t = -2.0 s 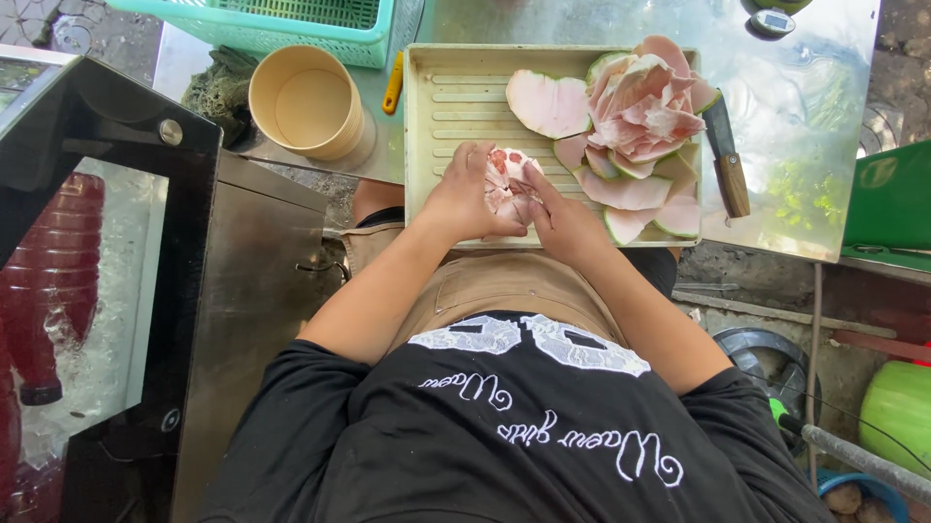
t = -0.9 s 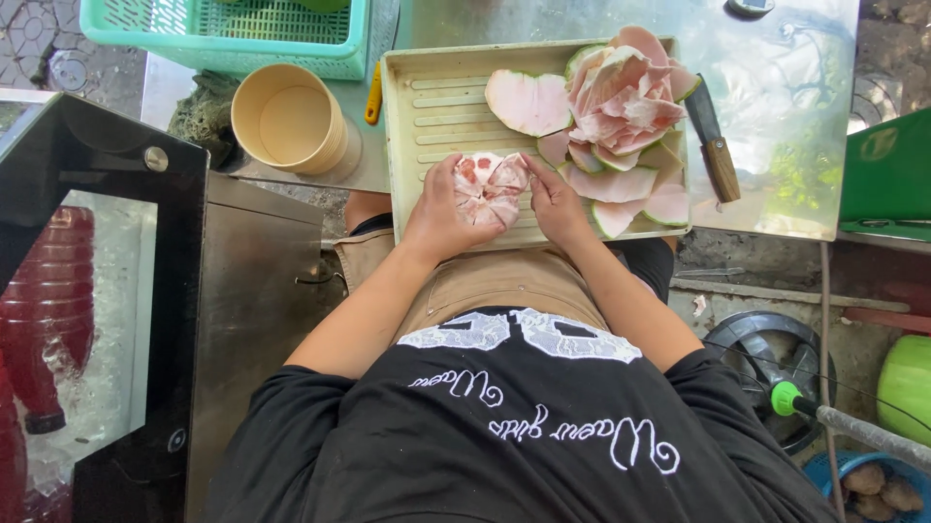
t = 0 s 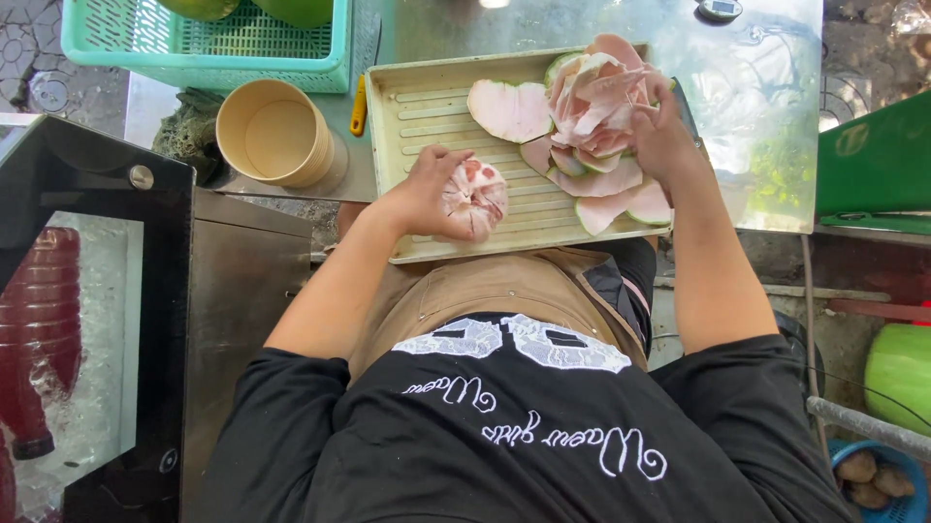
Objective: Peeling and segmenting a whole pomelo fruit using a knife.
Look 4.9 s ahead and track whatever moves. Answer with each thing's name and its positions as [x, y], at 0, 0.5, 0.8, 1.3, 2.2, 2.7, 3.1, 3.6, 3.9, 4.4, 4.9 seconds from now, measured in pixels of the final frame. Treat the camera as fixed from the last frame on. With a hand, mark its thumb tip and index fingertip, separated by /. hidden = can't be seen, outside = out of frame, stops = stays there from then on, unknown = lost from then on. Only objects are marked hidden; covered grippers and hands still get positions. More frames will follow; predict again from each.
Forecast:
peeled pink pomelo: [474, 196] [482, 188] [476, 188] [465, 185] [431, 116] [459, 147] [478, 161] [489, 161] stops
left hand: [471, 236]/[462, 146] [476, 234]/[475, 143] [476, 233]/[472, 144] [461, 225]/[456, 143] [447, 157]/[406, 78] [471, 203]/[439, 106] [479, 216]/[461, 126] [493, 223]/[477, 121] [494, 224]/[478, 124] [497, 222]/[472, 127] [498, 220]/[470, 126]
right hand: [639, 113]/[660, 84] [516, 218]/[512, 172] [501, 205]/[493, 170] [552, 158]/[550, 129] [585, 142]/[587, 125] [547, 176]/[567, 126] [509, 210]/[503, 164] [523, 197]/[514, 152] [525, 195]/[509, 151] [515, 174]/[505, 141] [516, 183]/[503, 145]

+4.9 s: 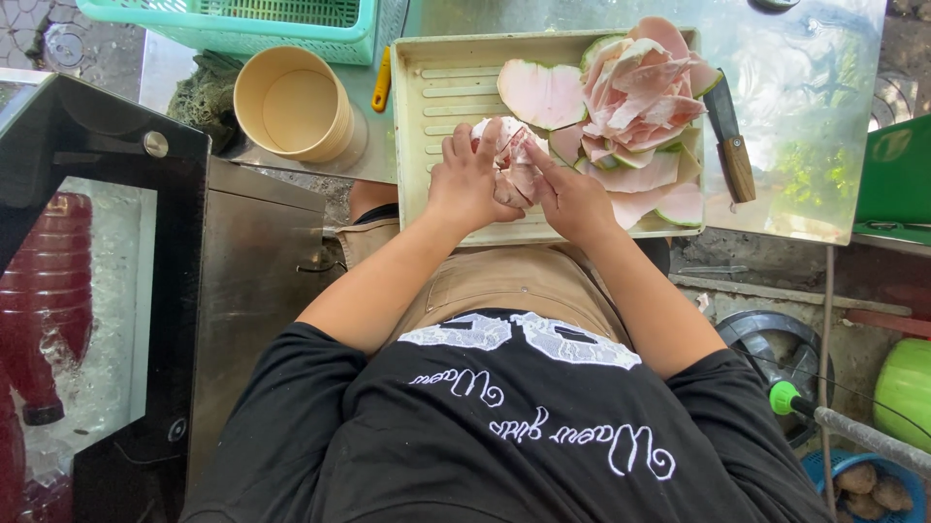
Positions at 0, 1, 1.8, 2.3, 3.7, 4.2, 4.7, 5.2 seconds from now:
peeled pink pomelo: [509, 160] [501, 157] [497, 170] [493, 173] [501, 123] [515, 136] [504, 139] [507, 142]
left hand: [517, 219]/[496, 121] [513, 212]/[477, 127] [520, 203]/[475, 132] [510, 216]/[464, 137] [498, 180]/[483, 84] [510, 187]/[520, 103] [505, 182]/[508, 101] [507, 188]/[511, 104]
right hand: [538, 182]/[529, 143] [539, 156]/[532, 136] [516, 185]/[512, 142] [522, 159]/[514, 138] [580, 163]/[586, 122] [555, 165]/[540, 126] [541, 153]/[516, 128] [536, 148]/[528, 125]

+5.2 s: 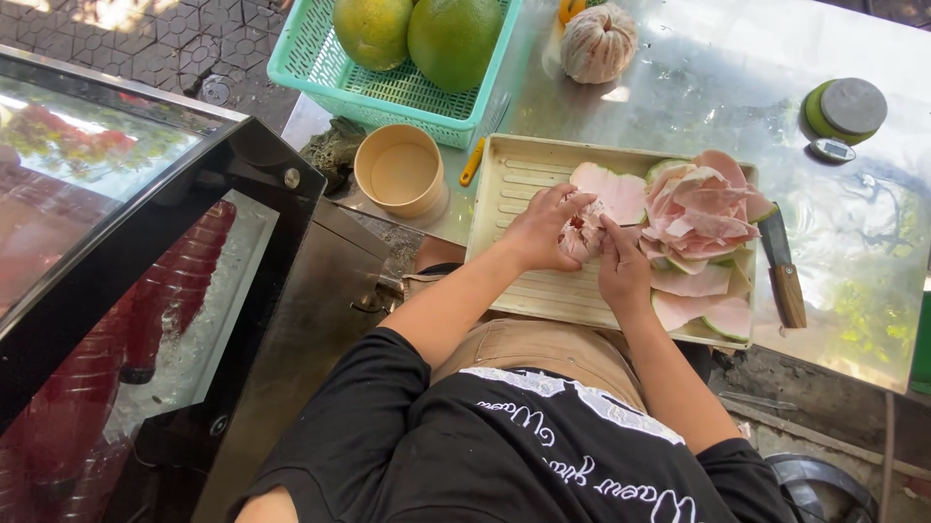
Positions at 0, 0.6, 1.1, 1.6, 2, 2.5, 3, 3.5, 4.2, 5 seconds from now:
peeled pink pomelo: [582, 228] [583, 232] [586, 243] [581, 230] [582, 242] [543, 221] [562, 168] [575, 78] [588, 102] [564, 94]
large wooden-handled knife: [781, 266] [781, 266] [781, 266] [781, 266] [781, 266] [781, 266] [781, 266] [781, 266] [840, 287] [836, 287]
small curved paring knife: hidden hidden hidden hidden hidden hidden hidden [813, 356] [837, 334] [862, 310]
cream ribbed tray: [615, 240] [615, 240] [615, 240] [615, 240] [615, 240] [615, 240] [615, 240] [615, 240] [615, 240] [638, 244]
pink pith strip: hidden hidden hidden hidden [608, 229] [622, 206] [729, 216] hidden hidden hidden
left hand: [574, 267]/[593, 198] [572, 269]/[593, 204] [571, 279]/[589, 212] [572, 272]/[577, 202] [558, 289]/[565, 223] [541, 267]/[508, 188] [561, 166]/[555, 162] [536, 63]/[577, 77] [561, 95]/[597, 107] [512, 235]/[507, 196]
right hand: [607, 239]/[603, 218] [601, 251]/[614, 214] [622, 238]/[624, 215] [603, 252]/[618, 215] [621, 236]/[620, 218] [634, 225]/[636, 201] [716, 240]/[765, 208] [767, 354]/[798, 349] [809, 315]/[808, 303] [807, 313]/[850, 308]

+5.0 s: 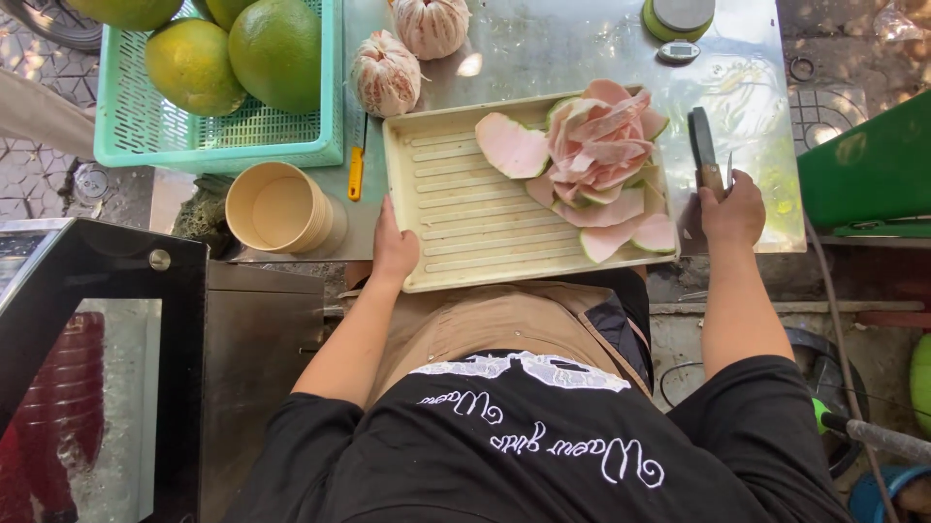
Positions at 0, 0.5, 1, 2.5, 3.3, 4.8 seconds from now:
whole green pomelo: [124, 6] [124, 6] [124, 6] outside [459, 137] [501, 209]
small curved paring knife: [729, 174] [718, 168] [711, 183] stops
cream ribbed tray: [527, 189] [547, 178] [567, 182] stops
left hand: [404, 228]/[383, 194] [411, 204]/[410, 173] [217, 22]/[203, 9] outside [454, 181]/[367, 115] outside
right hand: [699, 191]/[733, 171] [711, 172]/[746, 152] [736, 179]/[756, 160] [403, 118]/[402, 82] [497, 109]/[503, 79] [471, 216]/[480, 168]

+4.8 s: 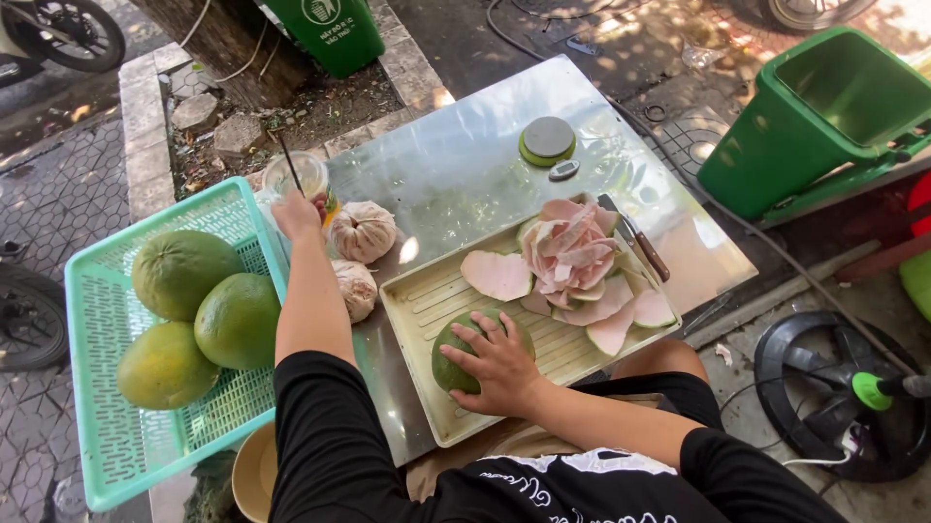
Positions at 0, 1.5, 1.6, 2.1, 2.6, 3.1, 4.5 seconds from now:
whole green pomelo: [480, 353] [456, 388] [455, 390] [455, 388] [453, 388] [455, 388] [465, 362]
clear plastic drink cup with straw: [300, 186] outside outside outside outside outside [412, 209]
left hand: [291, 189]/[291, 195] outside outside outside outside outside [348, 220]/[366, 211]
right hand: [455, 392]/[445, 347] [439, 405]/[426, 370] [439, 404]/[427, 369] [438, 406]/[425, 369] [437, 406]/[423, 370] [438, 406]/[424, 370] [443, 391]/[429, 354]

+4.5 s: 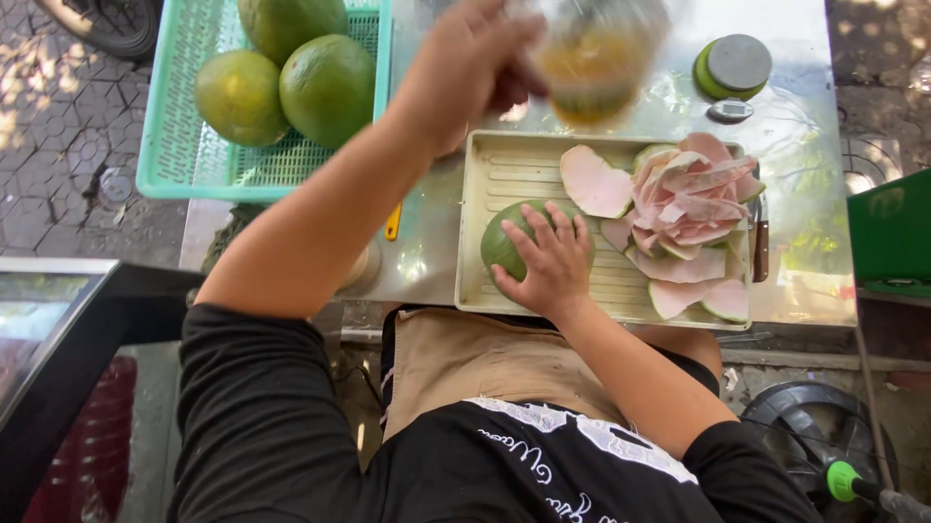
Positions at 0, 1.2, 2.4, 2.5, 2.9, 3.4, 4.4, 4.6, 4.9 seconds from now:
whole green pomelo: [535, 250] [558, 255] [549, 273] [549, 276] [546, 276] [538, 262] [543, 266] stops
clear plastic drink cup with straw: [596, 51] [503, 63] [503, 63] [503, 63] hidden hidden hidden hidden hidden
large wooden-handled knife: [756, 225] [756, 225] [771, 237] [766, 240] [819, 233] [687, 272] [586, 264] [576, 256] [580, 248]
left hand: [529, 22]/[545, 27] [567, 182]/[566, 143] [546, 298]/[541, 221] [546, 304]/[541, 222] [544, 306]/[536, 226] [538, 282]/[526, 211] [566, 303]/[528, 208] [568, 302]/[525, 211] [568, 295]/[520, 212]
right hand: [499, 267]/[507, 224] [544, 245]/[552, 218] [765, 275]/[787, 265] [774, 267]/[785, 264] [830, 269]/[823, 264] [705, 310]/[695, 296] [602, 312]/[612, 292] [599, 297]/[607, 289] [601, 284]/[606, 278]

